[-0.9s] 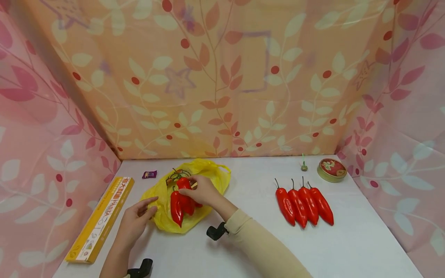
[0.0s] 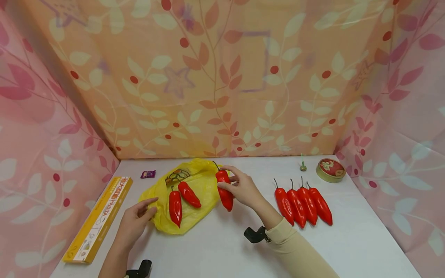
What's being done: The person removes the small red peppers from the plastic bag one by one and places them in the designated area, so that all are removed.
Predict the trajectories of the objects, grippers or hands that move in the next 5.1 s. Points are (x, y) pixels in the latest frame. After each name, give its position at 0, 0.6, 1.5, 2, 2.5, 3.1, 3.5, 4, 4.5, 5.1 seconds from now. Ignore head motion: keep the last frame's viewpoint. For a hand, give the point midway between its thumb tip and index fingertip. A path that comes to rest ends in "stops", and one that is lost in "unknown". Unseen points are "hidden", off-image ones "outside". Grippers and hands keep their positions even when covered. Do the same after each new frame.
small red pepper: (225, 190) (247, 193) (271, 202) (272, 204) stops
right hand: (217, 177) (243, 182) (268, 193) (270, 195) (264, 189) (241, 181) (227, 179) (206, 180) (191, 183) (184, 192)

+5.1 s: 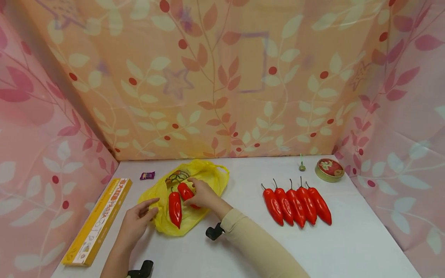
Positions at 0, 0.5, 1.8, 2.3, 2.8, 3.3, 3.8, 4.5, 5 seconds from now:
small red pepper: (188, 195) (193, 190) (245, 198) (262, 207) stops
right hand: (184, 193) (191, 191) (240, 186) (257, 194) (255, 193) (236, 182) (208, 183) (176, 192) (167, 201)

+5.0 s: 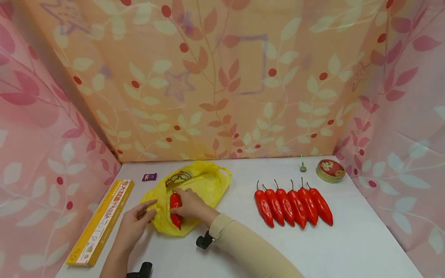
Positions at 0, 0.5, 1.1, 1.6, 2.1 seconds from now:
small red pepper: (176, 210) (181, 206) (194, 199) (220, 198) (244, 200)
right hand: (169, 202) (173, 202) (184, 195) (208, 189) (235, 188)

